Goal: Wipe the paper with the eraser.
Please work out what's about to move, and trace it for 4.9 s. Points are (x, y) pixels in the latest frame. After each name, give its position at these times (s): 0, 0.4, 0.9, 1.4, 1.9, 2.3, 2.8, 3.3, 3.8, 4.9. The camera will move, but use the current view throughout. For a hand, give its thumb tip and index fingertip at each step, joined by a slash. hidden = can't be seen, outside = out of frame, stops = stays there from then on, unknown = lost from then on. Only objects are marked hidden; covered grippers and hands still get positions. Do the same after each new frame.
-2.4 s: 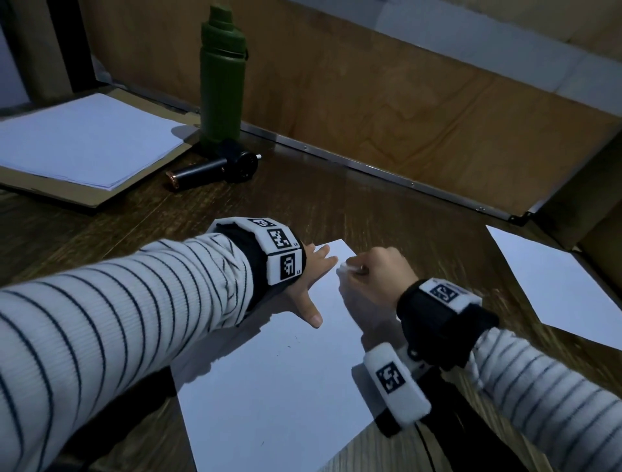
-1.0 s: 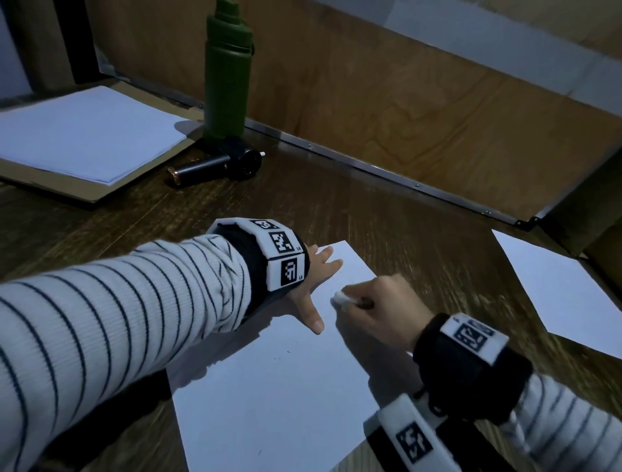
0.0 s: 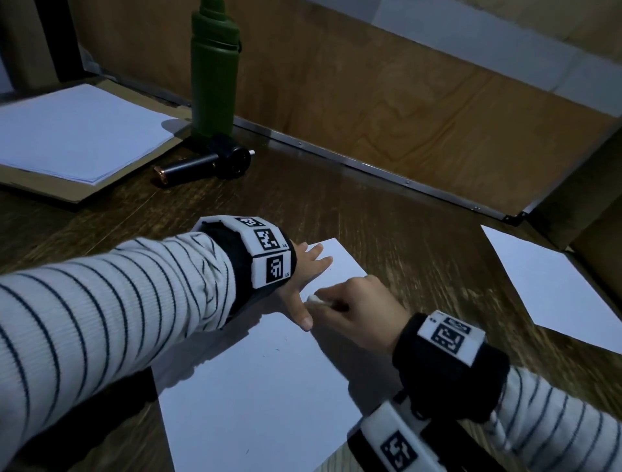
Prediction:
small white eraser: (318, 302) (325, 302) (325, 319) (340, 309) (359, 290) (359, 284) (355, 280) (342, 279) (321, 297) (361, 292)
left hand: (309, 327)/(329, 253) (311, 334)/(333, 256) (311, 331)/(334, 254) (309, 333)/(331, 254) (310, 334)/(332, 253) (312, 338)/(333, 255) (311, 338)/(331, 255) (309, 340)/(331, 255) (306, 324)/(330, 252) (309, 334)/(331, 254)
right hand: (314, 304)/(333, 323) (322, 300)/(337, 317) (317, 319)/(344, 338) (339, 307)/(364, 322) (360, 288)/(379, 314) (361, 282)/(383, 301) (356, 276)/(376, 295) (341, 277)/(358, 296) (317, 294)/(338, 314) (362, 289)/(387, 309)

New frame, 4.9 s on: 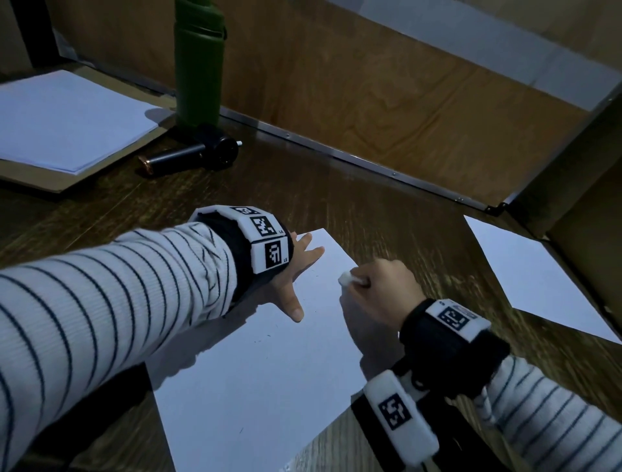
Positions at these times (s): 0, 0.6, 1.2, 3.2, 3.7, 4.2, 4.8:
small white eraser: (349, 279) (317, 300) (406, 275) (397, 279) stops
left hand: (299, 320)/(319, 243) (299, 319)/(321, 243) (296, 266)/(295, 245) (320, 258)/(306, 217) (336, 286)/(335, 247) (290, 282)/(260, 227) (304, 278)/(295, 238)
right hand: (350, 276)/(374, 295) (311, 298)/(337, 322) (410, 266)/(397, 284) (400, 267)/(383, 280) (402, 269)/(389, 283) stops

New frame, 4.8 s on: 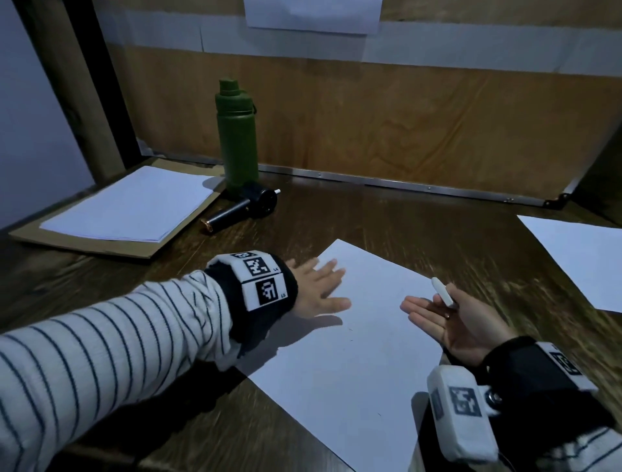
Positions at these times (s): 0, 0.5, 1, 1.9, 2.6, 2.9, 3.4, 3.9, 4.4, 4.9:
small white eraser: (443, 292) (443, 292) (440, 291) (437, 290) (388, 304) stops
left hand: (347, 302)/(335, 266) (393, 384)/(396, 323) (346, 329)/(334, 278) (348, 354)/(343, 297) (377, 408)/(385, 343) (287, 329)/(253, 275) outside/(412, 409) (363, 432)/(369, 353) (288, 351)/(283, 291) (275, 337)/(258, 281)
right hand: (448, 280)/(436, 297) (448, 279)/(436, 299) (447, 281)/(434, 296) (444, 278)/(432, 296) (382, 287)/(391, 317) (381, 289)/(389, 317) (382, 288)/(387, 316) (383, 289)/(391, 319) stops

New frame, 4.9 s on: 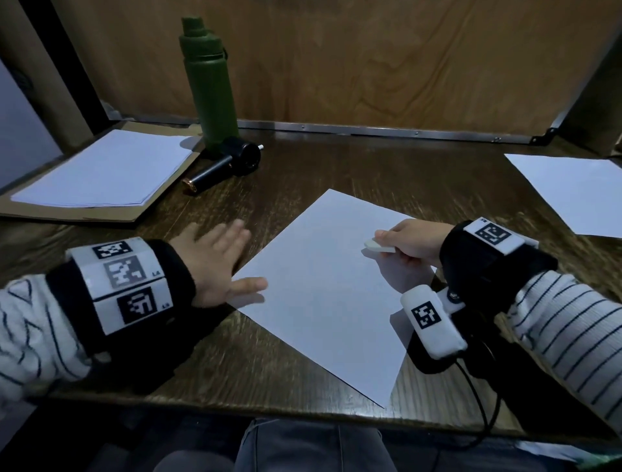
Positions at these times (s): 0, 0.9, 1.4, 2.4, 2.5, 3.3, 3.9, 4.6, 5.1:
small white eraser: (379, 246) (396, 233) (363, 272) (384, 234) (375, 247) (378, 244) (381, 305) (384, 246) (388, 251)
left hand: (271, 283)/(249, 234) (354, 291)/(356, 232) (358, 298)/(357, 229) (360, 303)/(361, 226) stops
right hand: (373, 231)/(385, 258) (390, 226)/(397, 240) (358, 272)/(388, 282) (387, 232)/(408, 235) (375, 245)/(400, 254) (382, 242)/(406, 245) (371, 312)/(380, 319) (380, 245)/(410, 249) (385, 250)/(414, 255)

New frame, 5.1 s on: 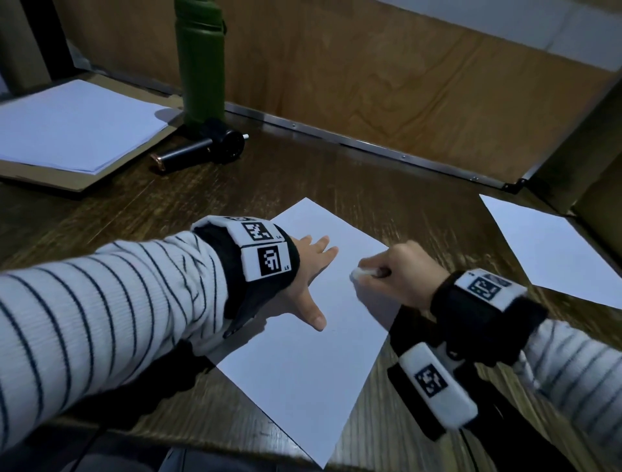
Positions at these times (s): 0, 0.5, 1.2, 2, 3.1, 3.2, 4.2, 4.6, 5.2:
small white eraser: (363, 274) (354, 295) (349, 330) (356, 255) (363, 287) (368, 264) (385, 246) (367, 272) (358, 284)
white paper sheet: (307, 312) (307, 312) (315, 307) (307, 306) (307, 306) (307, 306) (307, 306) (297, 306) (299, 306)
left hand: (322, 326)/(337, 241) (321, 327)/(337, 242) (328, 340)/(344, 252) (326, 334)/(335, 242) (328, 329)/(344, 244) (328, 329)/(345, 244) (322, 330)/(343, 245) (322, 326)/(340, 245) (337, 335)/(351, 250)
right hand: (359, 273)/(387, 283) (347, 297)/(368, 310) (337, 335)/(334, 334) (360, 251)/(374, 269) (352, 293)/(353, 294) (360, 265)/(358, 269) (380, 247)/(378, 253) (361, 264)/(365, 272) (346, 286)/(348, 288)

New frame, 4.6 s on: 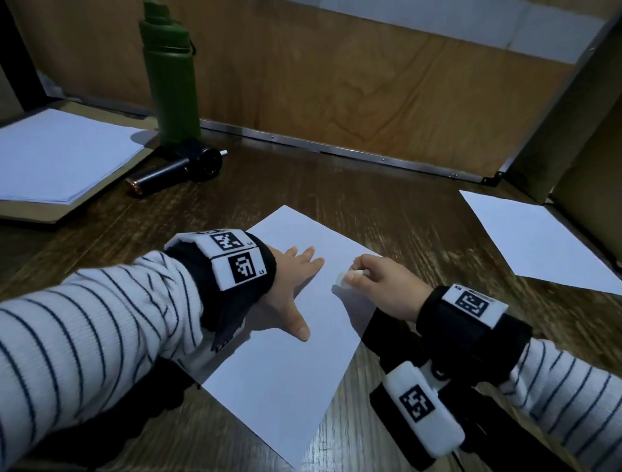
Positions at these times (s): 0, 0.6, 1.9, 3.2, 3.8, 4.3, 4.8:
small white eraser: (351, 278) (342, 292) (342, 288) (348, 283) (350, 287) (351, 295) (346, 330)
left hand: (308, 338)/(323, 254) (324, 345)/(334, 258) stops
right hand: (344, 271)/(349, 279) (330, 295)/(333, 296) (331, 289)/(332, 291) (338, 288)/(337, 291) (341, 294)/(340, 301) (341, 301)/(341, 308) (333, 332)/(355, 344)

